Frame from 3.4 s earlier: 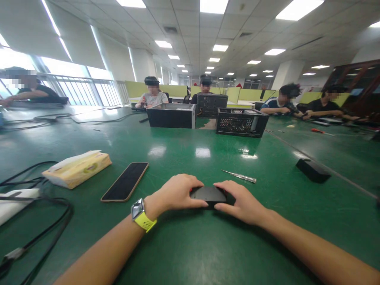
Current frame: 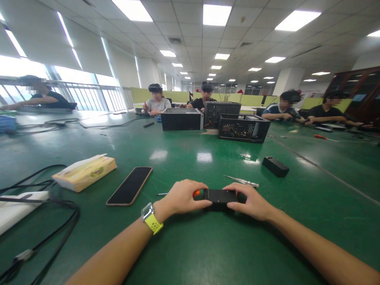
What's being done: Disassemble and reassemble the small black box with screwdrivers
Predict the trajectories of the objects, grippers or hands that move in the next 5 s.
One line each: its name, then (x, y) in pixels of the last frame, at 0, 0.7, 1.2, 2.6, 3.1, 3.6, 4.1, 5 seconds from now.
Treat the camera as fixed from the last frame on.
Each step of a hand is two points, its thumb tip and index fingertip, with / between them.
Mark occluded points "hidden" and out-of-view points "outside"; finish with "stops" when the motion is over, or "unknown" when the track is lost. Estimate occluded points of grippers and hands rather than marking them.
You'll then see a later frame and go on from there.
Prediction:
orange and black screwdriver: (195, 193) (196, 193) (197, 195) (197, 194) (197, 189) (210, 185) (217, 196) (224, 162)
left hand: (211, 203)/(208, 192) (209, 202)/(209, 192) (211, 205)/(209, 192) (213, 206)/(209, 191) (211, 199)/(209, 180) (221, 204)/(228, 200) (220, 208)/(220, 190) (234, 155)/(227, 146)
right hand: (229, 206)/(223, 192) (227, 204)/(223, 193) (227, 205)/(223, 192) (243, 183)/(248, 185) (241, 184)/(246, 187) (233, 197)/(231, 180) (236, 188)/(230, 184) (224, 205)/(223, 193)

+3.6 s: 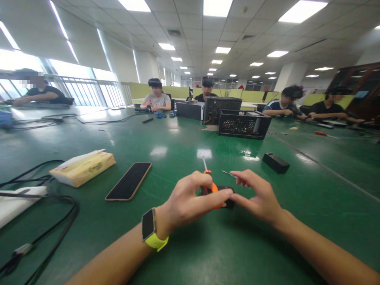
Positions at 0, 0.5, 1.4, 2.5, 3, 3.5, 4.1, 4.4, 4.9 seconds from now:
orange and black screwdriver: (210, 180) (216, 192) (224, 157) (225, 161) (225, 161) (226, 161) (227, 163) stops
left hand: (221, 200)/(228, 195) (220, 203)/(219, 185) (235, 149)/(228, 140) (235, 154)/(228, 144) (235, 155)/(229, 146) (224, 154)/(230, 144) (233, 153)/(234, 146) (229, 155)/(237, 145) (233, 154)/(236, 144)
right hand: (233, 193)/(231, 175) (236, 183)/(230, 180) (224, 200)/(222, 188) stops

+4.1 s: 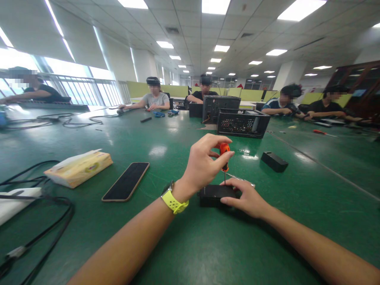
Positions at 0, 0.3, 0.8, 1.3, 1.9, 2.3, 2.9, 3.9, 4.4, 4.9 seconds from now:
orange and black screwdriver: (225, 162) (227, 162) (228, 162) (228, 162) (227, 162) (226, 163) (217, 160) (219, 165) stops
left hand: (232, 152)/(232, 145) (227, 155)/(236, 144) (231, 154)/(234, 143) (231, 156)/(235, 144) (229, 153)/(233, 145) (232, 155)/(232, 147) (221, 147)/(222, 139) (226, 154)/(225, 148) (224, 156)/(225, 151) (226, 157)/(231, 150)

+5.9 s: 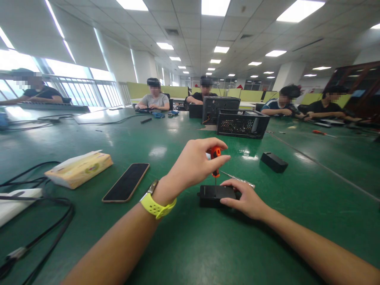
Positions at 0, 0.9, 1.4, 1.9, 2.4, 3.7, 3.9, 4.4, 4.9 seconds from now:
orange and black screwdriver: (216, 167) (213, 170) (217, 166) (215, 172) (216, 169) (200, 190) stops
thin clear-handled screwdriver: (239, 180) (239, 180) (239, 180) (239, 180) (239, 180) (255, 176) (253, 178) (250, 184) (246, 190)
left hand: (226, 155)/(227, 151) (223, 153)/(213, 148) (220, 159)/(217, 150) (215, 158)/(224, 159) (237, 174)/(228, 172) (216, 199)/(212, 188) stops
right hand: (222, 201)/(221, 190) (222, 201)/(220, 190) (222, 201)/(220, 189) (221, 202)/(220, 189) (223, 201)/(221, 188) (262, 164)/(261, 163) (260, 165)/(259, 165) (254, 179)/(254, 177) (251, 189)/(252, 190)

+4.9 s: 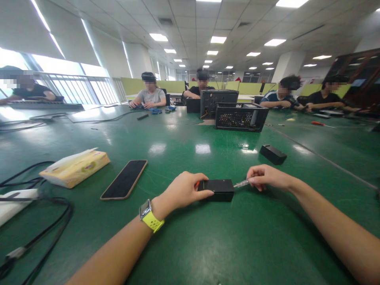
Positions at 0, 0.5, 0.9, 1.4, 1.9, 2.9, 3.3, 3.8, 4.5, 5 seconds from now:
thin clear-handled screwdriver: (244, 183) (243, 183) (241, 184) (241, 187) (238, 186) (239, 186) (240, 186) (240, 186) (238, 187) (236, 190)
right hand: (249, 182)/(251, 182) (243, 191)/(251, 192) (248, 189)/(249, 193) (251, 188)/(250, 197) (245, 185)/(245, 192) (237, 176)/(248, 188) (238, 173)/(252, 182) (237, 174)/(251, 185) (235, 175)/(250, 188) (235, 185)/(238, 191)

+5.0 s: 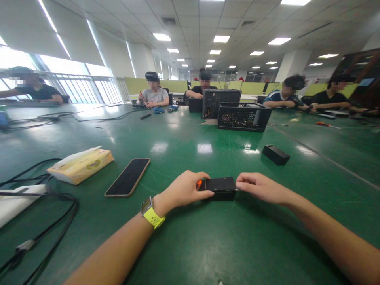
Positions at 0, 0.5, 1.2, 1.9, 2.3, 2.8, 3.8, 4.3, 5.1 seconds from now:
small black box: (276, 155) (276, 155) (276, 155) (276, 155) (276, 155) (276, 155) (276, 155) (276, 155) (226, 175)
small black box: (219, 188) (220, 189) (219, 190) (219, 187) (217, 189) (216, 189) (280, 163) (296, 156) (301, 159)
orange and black screwdriver: (198, 184) (198, 184) (196, 183) (198, 183) (197, 183) (195, 183) (190, 174) stops
thin clear-handled screwdriver: (238, 188) (238, 188) (239, 187) (240, 185) (246, 172) (239, 169) (242, 170) (242, 170) hidden
left hand: (213, 194)/(210, 181) (212, 194)/(209, 181) (210, 195)/(208, 182) (211, 195)/(208, 180) (210, 195)/(207, 181) (210, 196)/(207, 182) (206, 181)/(201, 173) (208, 187)/(205, 180) (194, 170)/(201, 162)
right hand: (237, 184)/(240, 190) (237, 183)/(242, 196) (239, 184)/(245, 196) (239, 180)/(247, 192) (251, 166)/(259, 177) (235, 174)/(232, 169) unknown

